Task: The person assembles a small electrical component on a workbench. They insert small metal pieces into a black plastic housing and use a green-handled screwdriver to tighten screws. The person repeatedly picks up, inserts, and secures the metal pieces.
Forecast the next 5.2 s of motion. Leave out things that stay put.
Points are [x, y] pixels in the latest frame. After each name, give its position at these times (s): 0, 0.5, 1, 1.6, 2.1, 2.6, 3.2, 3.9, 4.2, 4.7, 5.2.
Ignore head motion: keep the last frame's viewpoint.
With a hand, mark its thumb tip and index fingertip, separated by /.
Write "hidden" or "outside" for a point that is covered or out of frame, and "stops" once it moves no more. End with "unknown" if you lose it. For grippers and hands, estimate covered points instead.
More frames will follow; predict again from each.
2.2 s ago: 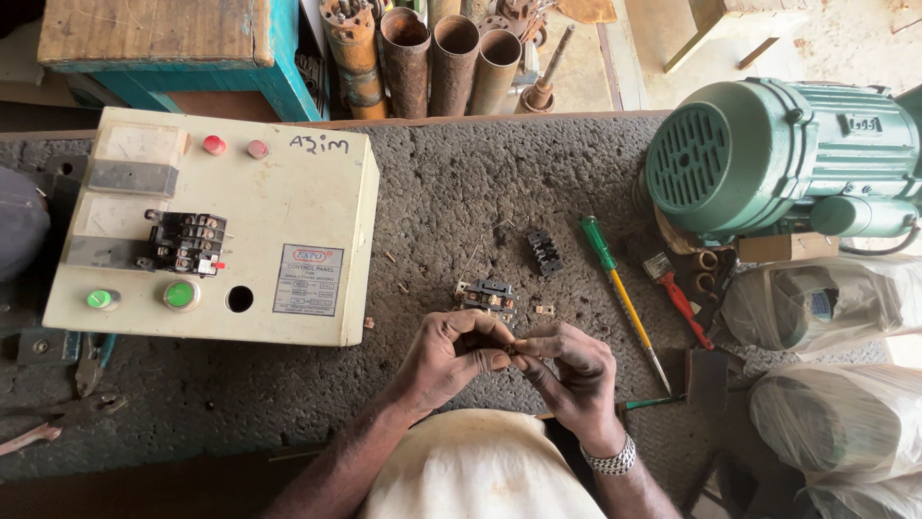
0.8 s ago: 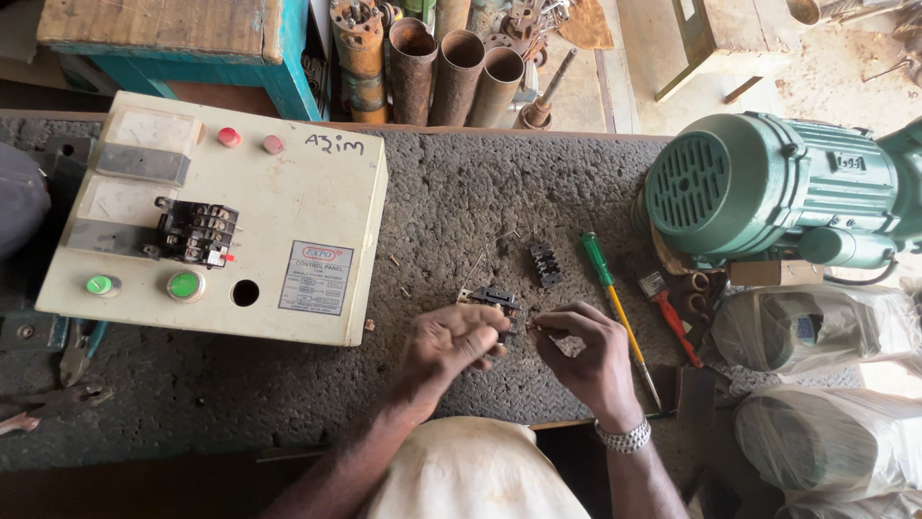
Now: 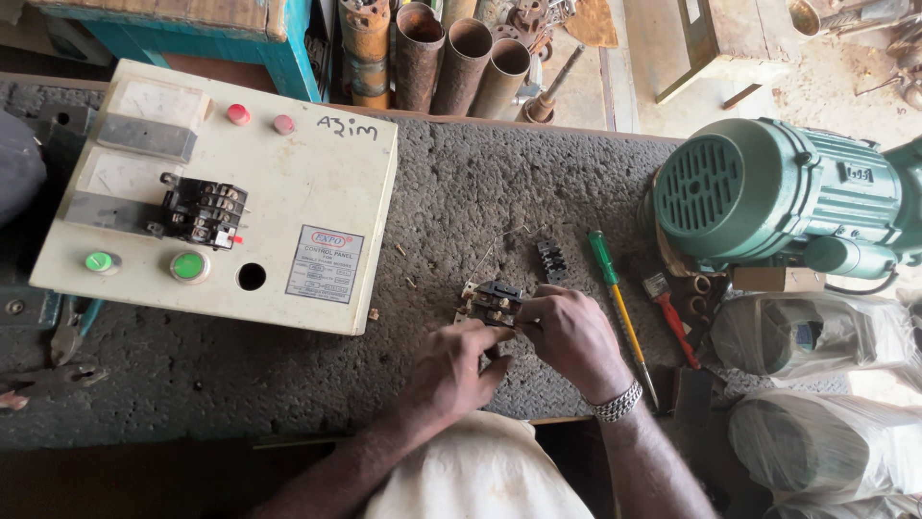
green-handled screwdriver with yellow shaft: [619, 304] [619, 304] [619, 304] [619, 304] [619, 304] [614, 297] [644, 309] [631, 308] [622, 310] [586, 309] [569, 309]
left hand: [512, 361]/[504, 335] [504, 373]/[497, 331] [505, 370]/[501, 327] [509, 365]/[504, 320] [503, 368]/[498, 316] [504, 362]/[499, 317] [505, 356]/[498, 322] [501, 354]/[495, 316] [503, 354]/[496, 316] [509, 356]/[500, 314] [540, 309]/[540, 293]
right hand: [522, 323]/[522, 322] [534, 328]/[518, 322] [529, 333]/[522, 316] [536, 342]/[526, 325] [535, 343]/[527, 326] [626, 339]/[629, 319] [592, 315]/[589, 295] [572, 314]/[581, 297] [562, 318]/[573, 306] [549, 329]/[541, 315] [522, 327]/[542, 304]

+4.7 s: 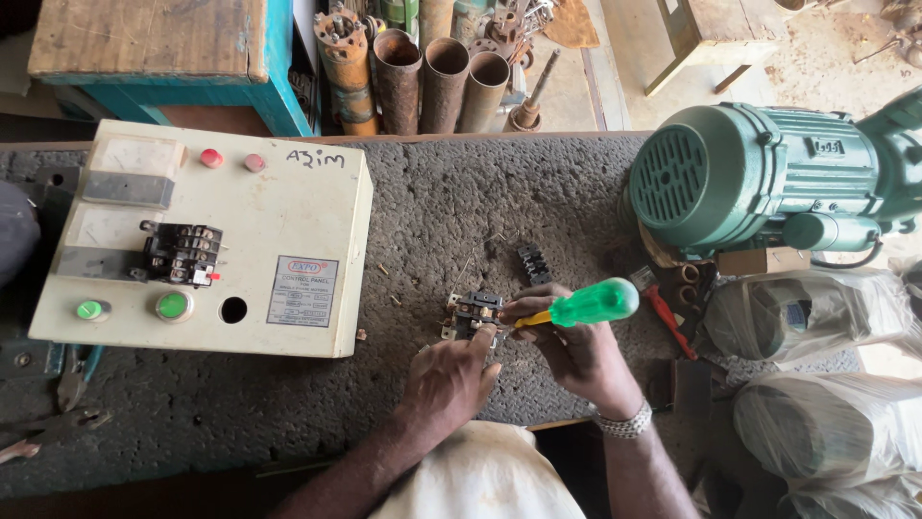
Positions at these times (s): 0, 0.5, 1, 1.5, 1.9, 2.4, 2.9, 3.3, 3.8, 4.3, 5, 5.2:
black plastic contactor housing: [474, 317] [488, 323] [508, 332] [499, 331] [473, 325] [474, 321] [487, 318] [491, 311] stops
green-handled screwdriver with yellow shaft: [552, 314] [536, 314] [560, 312] [559, 319] [613, 298] [584, 288] [592, 294] stops
small copper contact piece: [362, 334] [362, 334] [362, 334] [362, 334] [362, 334] [362, 334] [362, 334] [362, 334] [362, 334] [388, 340] [427, 347] [438, 338]
left hand: [499, 366]/[485, 325] [520, 317]/[517, 302] [543, 348]/[514, 245] [533, 354]/[515, 253] [493, 322]/[483, 262] [439, 351]/[431, 319] [463, 367]/[458, 294] [463, 387]/[457, 322] [426, 356]/[422, 350] [386, 342]/[385, 328] [428, 344]/[428, 340] [442, 349]/[442, 332]
right hand: [525, 336]/[513, 324] [498, 337]/[515, 312] [534, 327]/[548, 308] [548, 332]/[533, 313] [567, 315]/[565, 291] [585, 296]/[589, 281] [499, 342]/[505, 285] [529, 303]/[531, 273] [522, 321]/[523, 282] [530, 330]/[532, 297] [542, 331]/[543, 310] [554, 321]/[557, 307]

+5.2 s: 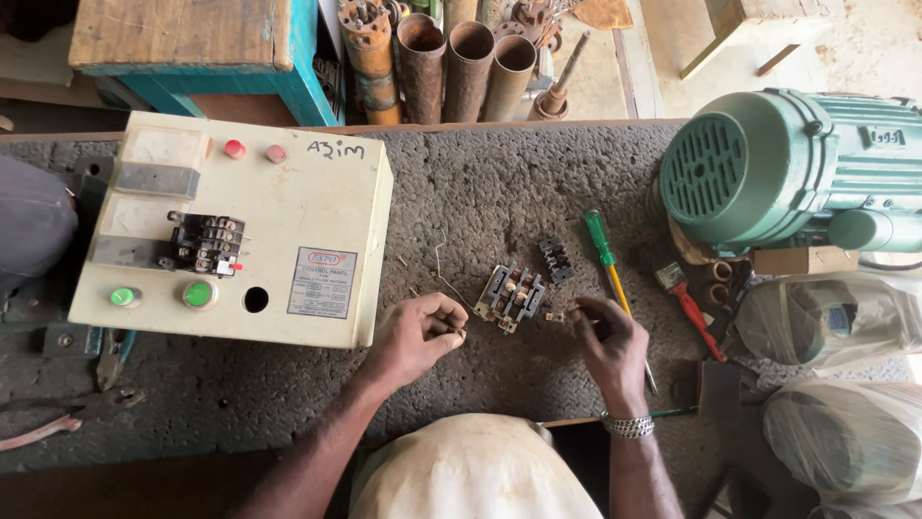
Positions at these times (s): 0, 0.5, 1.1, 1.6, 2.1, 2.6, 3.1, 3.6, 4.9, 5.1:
black plastic contactor housing: [511, 297] [511, 297] [511, 297] [511, 297] [501, 312] stops
small flat metal contact: [555, 316] [553, 315] [541, 330] [509, 329] [485, 322] [488, 329] hidden hidden hidden hidden
small copper contact piece: [455, 330] [430, 324] hidden hidden hidden hidden hidden hidden hidden hidden
left hand: [460, 341]/[460, 324] [442, 332]/[443, 313] [482, 334]/[479, 326] [497, 335]/[499, 330] [476, 323]/[484, 320] [476, 327]/[459, 310] [483, 323]/[457, 292] [481, 321]/[459, 288] [489, 317]/[468, 276] [489, 318]/[470, 276]
right hand: [576, 316]/[579, 302] [567, 322]/[565, 307] [550, 334]/[548, 331] [537, 341]/[533, 320] [491, 344]/[528, 295] [487, 345]/[530, 306] stops

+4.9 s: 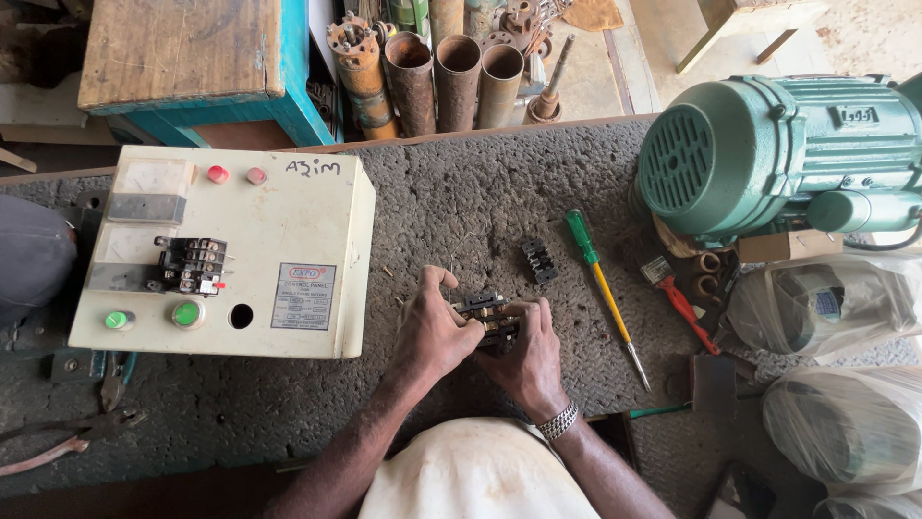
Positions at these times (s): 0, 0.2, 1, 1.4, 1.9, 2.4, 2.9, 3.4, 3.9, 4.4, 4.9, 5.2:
left hand: [472, 322]/[449, 282] [472, 323]/[451, 282] [471, 321]/[454, 273] [462, 326]/[439, 273] [466, 325]/[443, 268] [460, 333]/[442, 295] [469, 326]/[478, 288] [460, 359]/[455, 333] [470, 356]/[460, 334] [473, 360]/[464, 333] [399, 348]/[397, 323] [433, 349]/[427, 333]

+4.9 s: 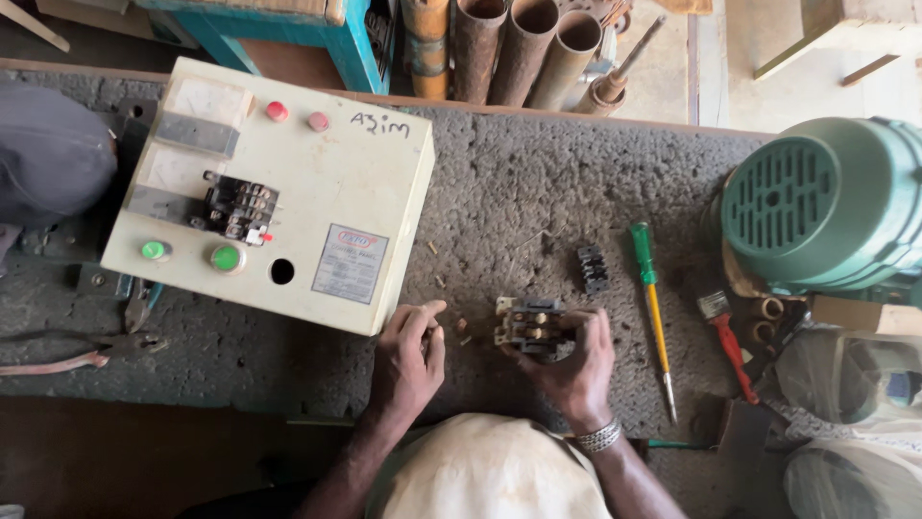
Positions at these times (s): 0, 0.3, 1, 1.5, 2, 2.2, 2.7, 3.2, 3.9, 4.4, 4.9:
left hand: [437, 331]/[440, 306] [467, 336]/[464, 319] [498, 343]/[500, 334] [513, 330]/[514, 322] [511, 328]/[504, 317] [509, 328]/[498, 314] [509, 329]/[502, 314] [512, 328]/[504, 318] [509, 325]/[500, 319] [511, 332]/[505, 317] [516, 331]/[508, 316]
right hand: [510, 346]/[562, 320] [511, 351]/[567, 322] [529, 360]/[572, 328] [533, 355]/[561, 332] [542, 352]/[565, 331] [542, 351]/[564, 331] [543, 351]/[563, 332] [514, 371]/[535, 343] [487, 376]/[516, 328] [576, 346]/[591, 323] [643, 318]/[665, 314]

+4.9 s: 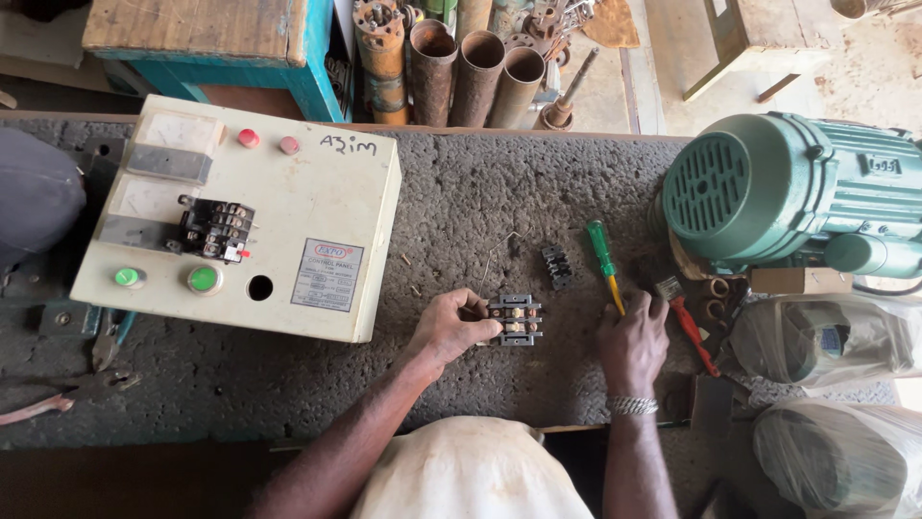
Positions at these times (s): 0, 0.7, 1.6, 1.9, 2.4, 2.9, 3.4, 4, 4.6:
green-handled screwdriver with yellow shaft: [615, 294] [632, 354] [606, 331] [601, 330] [581, 321] [579, 341] [576, 344] [573, 338] [547, 325]
left hand: [495, 330]/[486, 317] [491, 330]/[483, 317] [491, 332]/[485, 316] [491, 331]/[486, 316] [488, 323]/[489, 315] [488, 326]/[487, 315] [487, 325]/[485, 317] [482, 320]/[488, 309] [517, 338]/[517, 333]
right hand: [609, 307]/[628, 301] [591, 346]/[592, 328] [560, 333]/[574, 315] [556, 333]/[571, 314] [534, 329]/[547, 315] [537, 344]/[541, 330] [532, 342]/[540, 328] [516, 343]/[546, 328] [524, 337]/[528, 320]

